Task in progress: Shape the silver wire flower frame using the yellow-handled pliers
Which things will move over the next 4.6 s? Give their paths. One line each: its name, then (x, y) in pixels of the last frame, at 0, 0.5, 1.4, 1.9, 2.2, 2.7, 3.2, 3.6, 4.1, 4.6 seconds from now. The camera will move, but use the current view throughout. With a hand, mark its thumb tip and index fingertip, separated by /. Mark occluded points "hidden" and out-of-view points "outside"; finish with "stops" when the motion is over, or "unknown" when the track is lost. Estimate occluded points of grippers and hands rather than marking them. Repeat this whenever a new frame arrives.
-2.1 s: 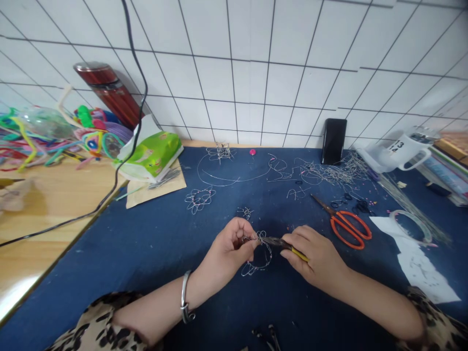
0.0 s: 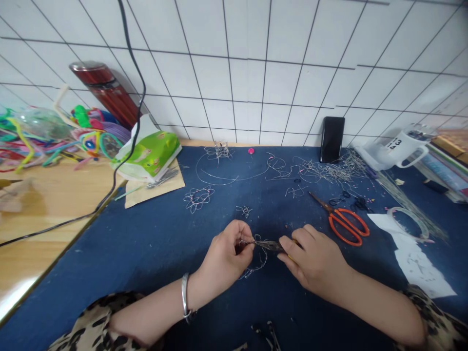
silver wire flower frame: (257, 253) (257, 247) (256, 248) (256, 250) (256, 250) (256, 245) (252, 249) (253, 247) (254, 244) (253, 242)

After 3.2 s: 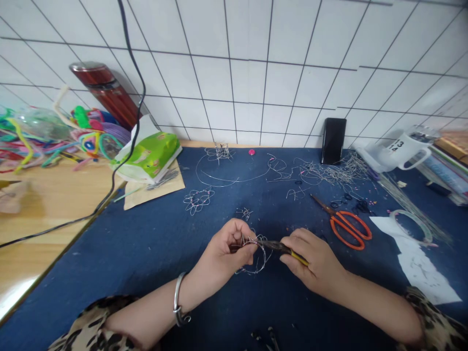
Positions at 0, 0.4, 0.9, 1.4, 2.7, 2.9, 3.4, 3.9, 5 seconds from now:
yellow-handled pliers: (284, 249) (284, 250) (284, 250) (283, 252) (285, 251) (284, 250) (283, 251) (282, 251) (287, 236)
left hand: (256, 245)/(254, 241) (254, 246)/(251, 242) (251, 248)/(247, 243) (251, 245)/(246, 242) (255, 241)/(251, 239) (254, 241)/(252, 241) (254, 241)/(249, 239) (253, 241)/(244, 240) (254, 238)/(249, 237)
right hand: (285, 258)/(281, 246) (285, 259)/(281, 248) (284, 261)/(281, 246) (284, 262)/(281, 246) (286, 260)/(281, 248) (285, 260)/(281, 248) (284, 261)/(280, 246) (283, 261)/(280, 246) (289, 244)/(286, 231)

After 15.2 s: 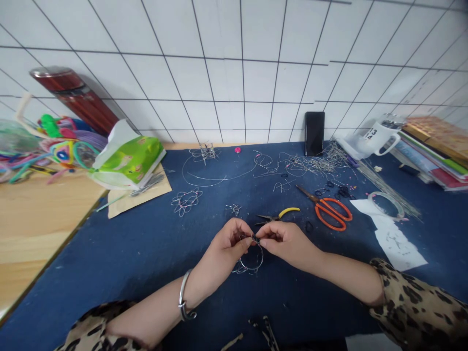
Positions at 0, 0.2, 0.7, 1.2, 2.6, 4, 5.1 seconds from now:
left hand: (251, 239)/(253, 234) (251, 240)/(253, 234) (252, 239)/(252, 235) (252, 240)/(253, 235) (255, 242)/(256, 240) (256, 243)/(253, 241) (256, 241)/(261, 246)

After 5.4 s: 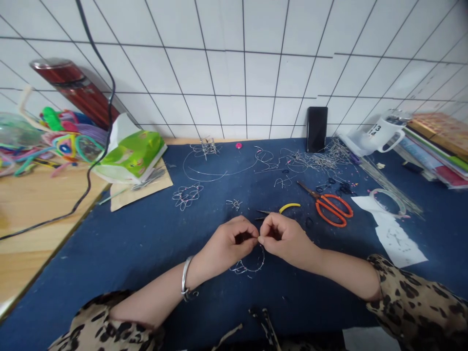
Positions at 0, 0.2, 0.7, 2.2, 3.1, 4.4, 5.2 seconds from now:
yellow-handled pliers: (279, 211) (279, 211) (275, 215) (273, 227) stops
silver wire flower frame: (252, 256) (249, 254) (242, 242) (243, 239) (244, 240) (246, 239) (251, 241)
left hand: (253, 240)/(260, 242) (253, 236)/(258, 240) (244, 223)/(245, 230) (242, 222)/(244, 231) (244, 224)/(249, 232) stops
right hand: (263, 240)/(266, 237) (261, 240)/(264, 236) (275, 227)/(272, 204) (276, 238)/(274, 223) (278, 238)/(277, 228) stops

